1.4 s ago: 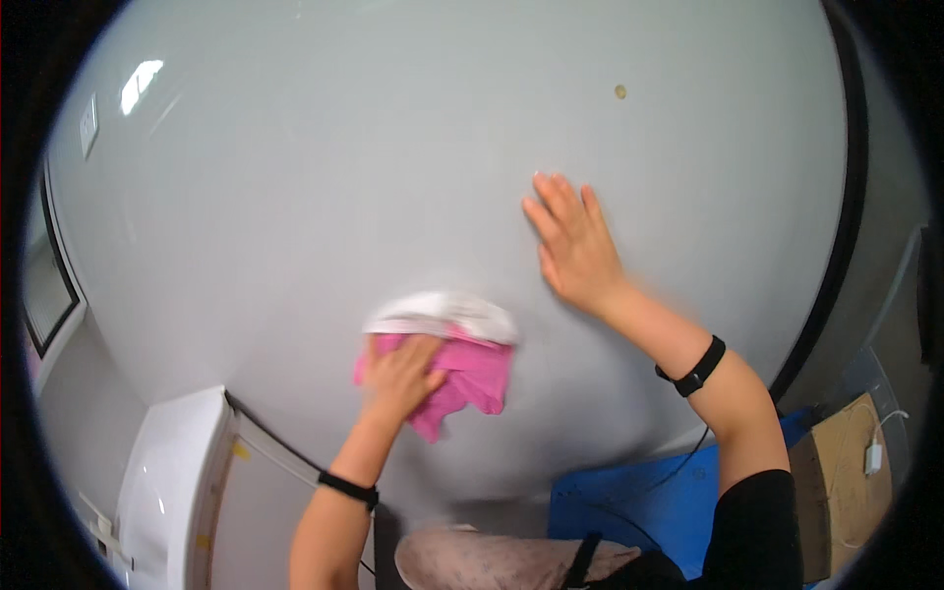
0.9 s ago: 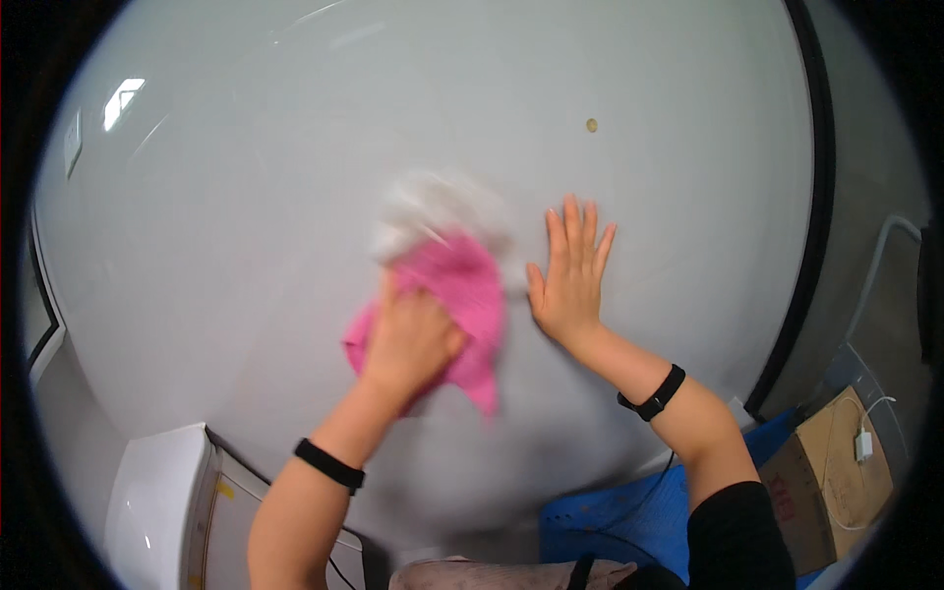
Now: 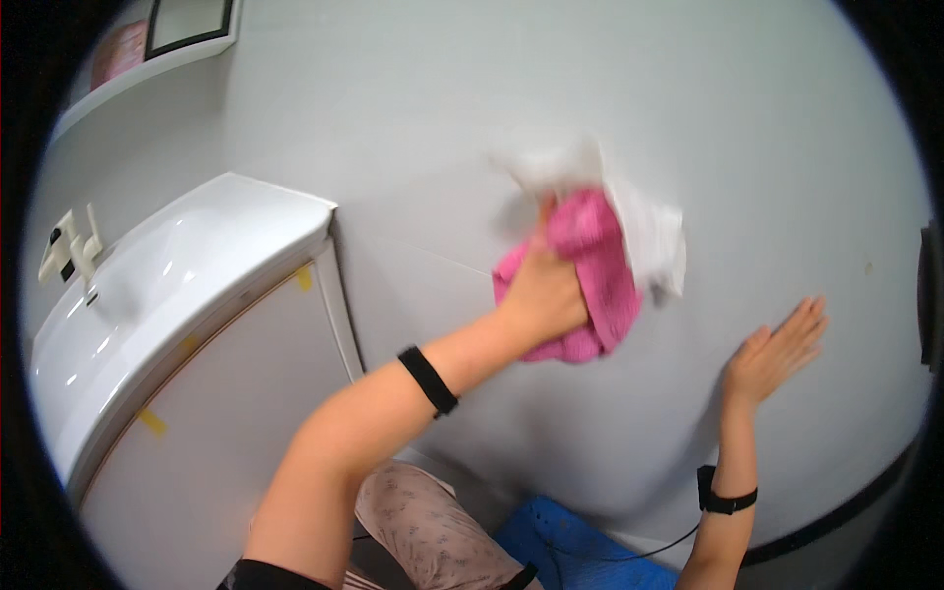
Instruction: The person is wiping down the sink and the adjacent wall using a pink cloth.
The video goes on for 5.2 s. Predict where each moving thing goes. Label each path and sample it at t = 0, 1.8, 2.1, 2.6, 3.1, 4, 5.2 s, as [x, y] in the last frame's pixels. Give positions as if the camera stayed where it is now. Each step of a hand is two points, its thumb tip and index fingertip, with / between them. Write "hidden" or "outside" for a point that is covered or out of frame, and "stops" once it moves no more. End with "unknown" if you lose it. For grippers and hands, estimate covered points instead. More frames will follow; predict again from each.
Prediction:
pink cloth with white wipe: [593, 258] [535, 224] [644, 156] [393, 238] [630, 23] [631, 336] [422, 278]
left hand: [617, 278]/[627, 246] [567, 224]/[575, 197] [641, 131]/[627, 73] [453, 222]/[446, 200] [627, 65]/[624, 19] [620, 367]/[635, 341] [460, 298]/[468, 268]

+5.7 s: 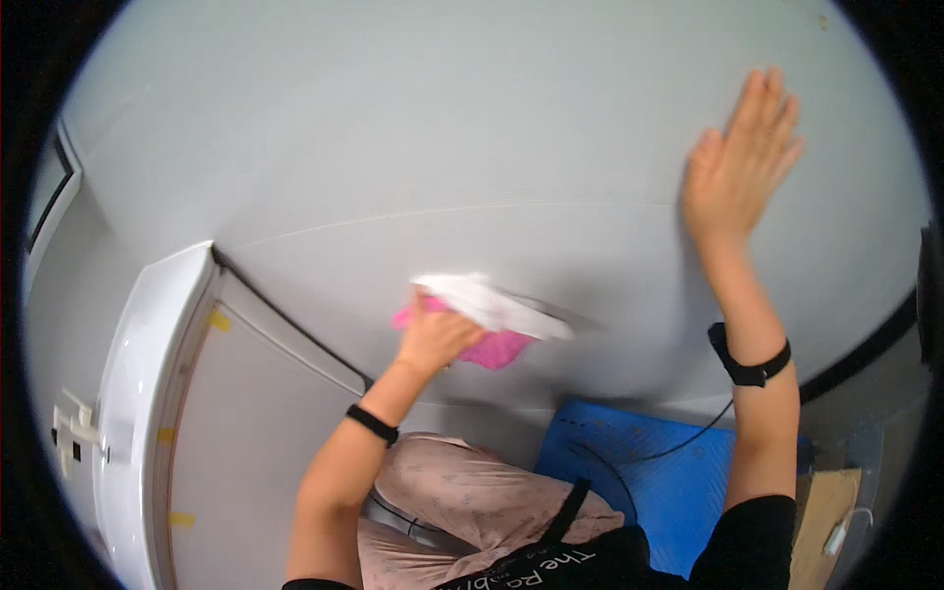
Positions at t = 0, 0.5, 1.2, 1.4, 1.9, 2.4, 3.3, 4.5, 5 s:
pink cloth with white wipe: [476, 317] [526, 266] [622, 309] [508, 332] [487, 254] [484, 181] [772, 115] outside [892, 141]
left hand: [475, 322]/[480, 293] [529, 275]/[520, 256] [585, 311]/[618, 296] [498, 329]/[513, 315] [469, 267]/[478, 244] [313, 161]/[348, 136] unknown
right hand: [707, 124]/[756, 72] [724, 128]/[766, 75] [705, 128]/[754, 75] [700, 131]/[754, 76] [503, 335]/[486, 309] [439, 197]/[439, 166] [745, 123]/[755, 95] outside unknown

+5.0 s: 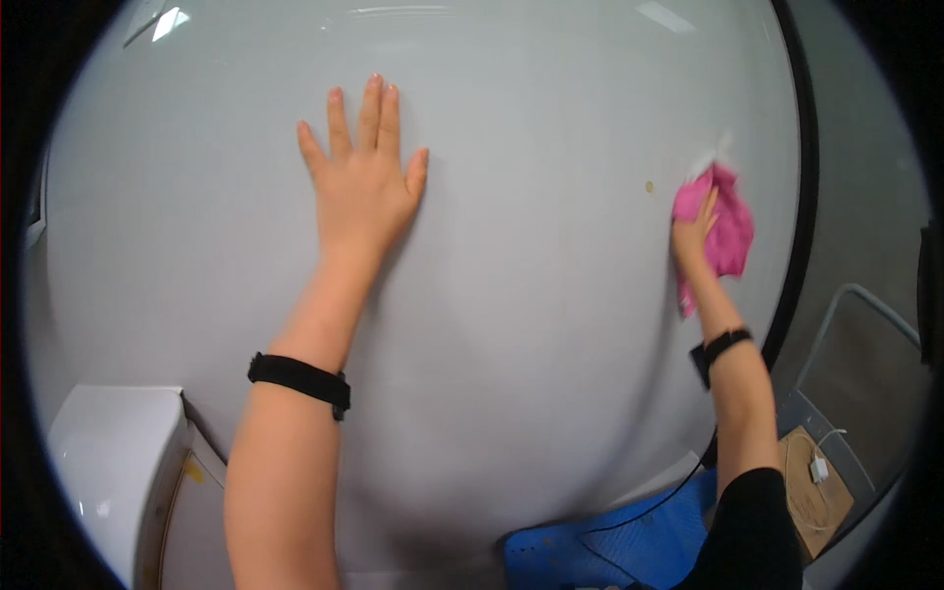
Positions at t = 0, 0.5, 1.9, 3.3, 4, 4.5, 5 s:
pink cloth with white wipe: [714, 221] [565, 161] [460, 75] [661, 176] [751, 281] [716, 301] [472, 448]
right hand: [681, 196]/[707, 174] [561, 171]/[546, 135] [428, 104]/[412, 67] [591, 174]/[606, 126] [727, 255]/[747, 243] [697, 300]/[703, 288] [464, 464]/[447, 449]

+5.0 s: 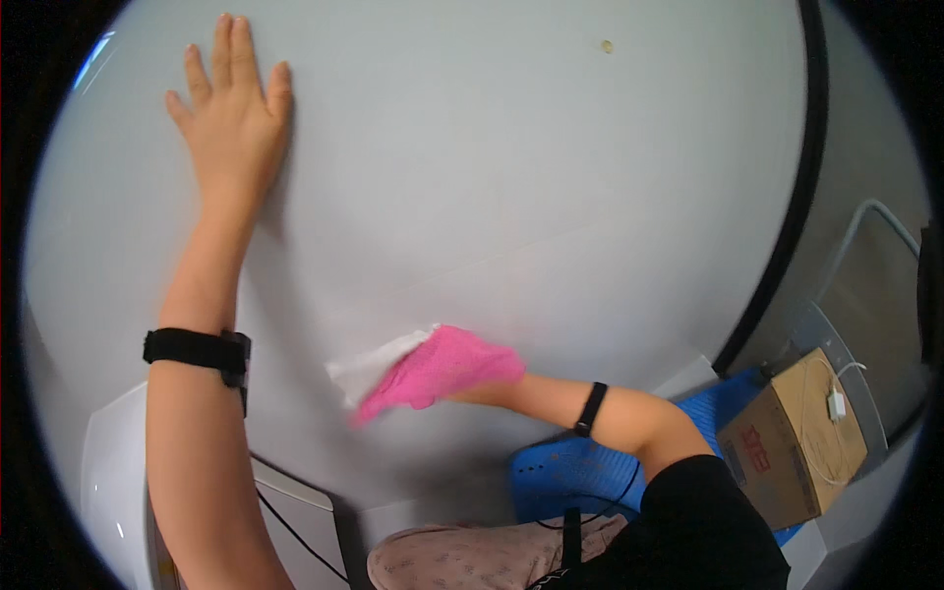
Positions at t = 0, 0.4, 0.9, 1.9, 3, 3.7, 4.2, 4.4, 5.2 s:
pink cloth with white wipe: [425, 369] [717, 203] [492, 225] [563, 40] [667, 87] [510, 240] [531, 241] [445, 306] [418, 400]
left hand: [281, 61]/[248, 10] [299, 41]/outside [281, 57]/[249, 6] [282, 60]/[251, 10] [291, 57]/[257, 8] [289, 57]/[252, 9] [285, 53]/[251, 4] [269, 144]/[241, 92] [264, 192]/[239, 132]
right hand: [419, 387]/[400, 374] [685, 183]/[712, 170] [460, 282]/[420, 252] [534, 39]/[536, 8] [631, 75]/[649, 45] [492, 255]/[489, 230] [462, 292]/[461, 246] [412, 338]/[394, 299] [423, 400]/[415, 364]

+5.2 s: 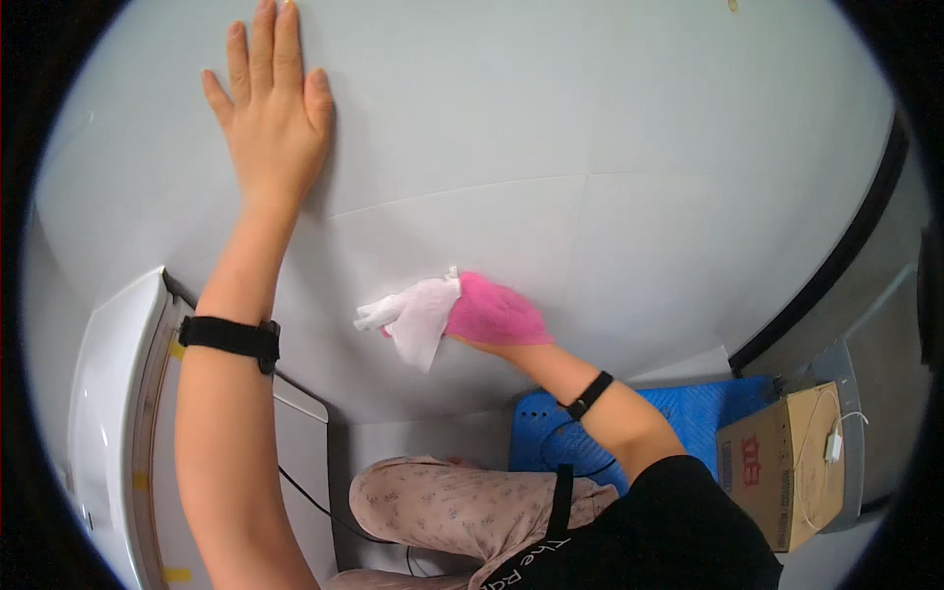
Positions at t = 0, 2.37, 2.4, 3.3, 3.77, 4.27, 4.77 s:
pink cloth with white wipe: [454, 313] [646, 74] [618, 99] [647, 55] hidden outside [363, 342]
left hand: [334, 54]/outside [303, 75]/[278, 18] [303, 74]/[280, 17] unknown
right hand: [460, 313]/[458, 273] [568, 139]/[573, 83] [551, 178]/[544, 127] [581, 65]/[602, 11] unknown

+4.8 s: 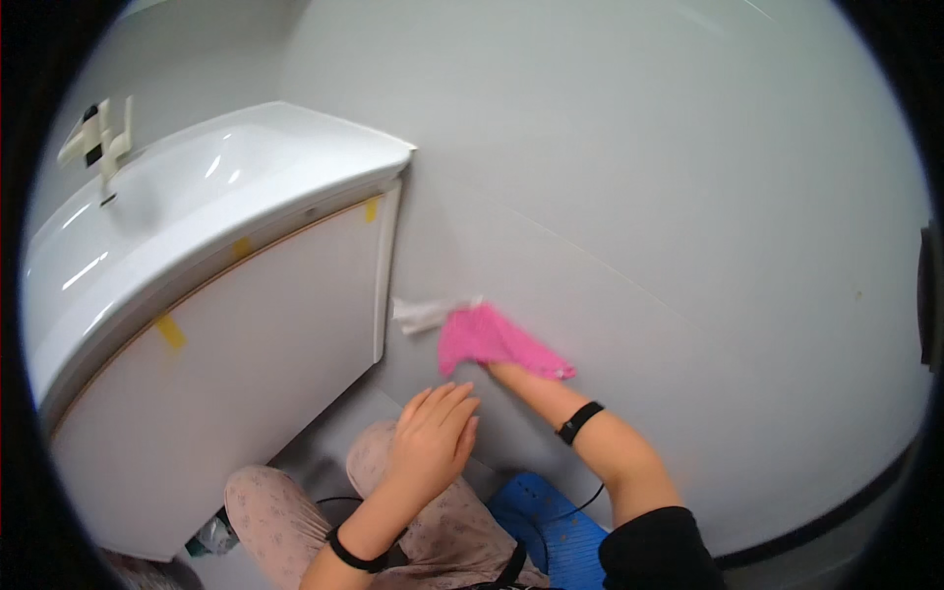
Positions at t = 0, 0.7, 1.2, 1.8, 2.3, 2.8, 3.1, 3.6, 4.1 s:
pink cloth with white wipe: [478, 335] [443, 309] [582, 311] [644, 342] [489, 367] [715, 305] [577, 422] [523, 399] [633, 402]
left hand: [470, 417]/[474, 396] [423, 470]/[427, 450] [396, 467]/[401, 448] [433, 446]/[442, 424] [493, 446]/[497, 429] [486, 449]/[489, 432] [476, 447]/[482, 430] [449, 413]/[459, 394] [597, 242]/[595, 184]
right hand: [455, 332]/[451, 310] [414, 315]/[408, 302] [556, 331]/[558, 304] [620, 350]/[622, 335] [484, 379]/[480, 361] [655, 321]/[667, 290] [572, 424]/[569, 413] [508, 399]/[512, 397] [586, 372]/[602, 351]

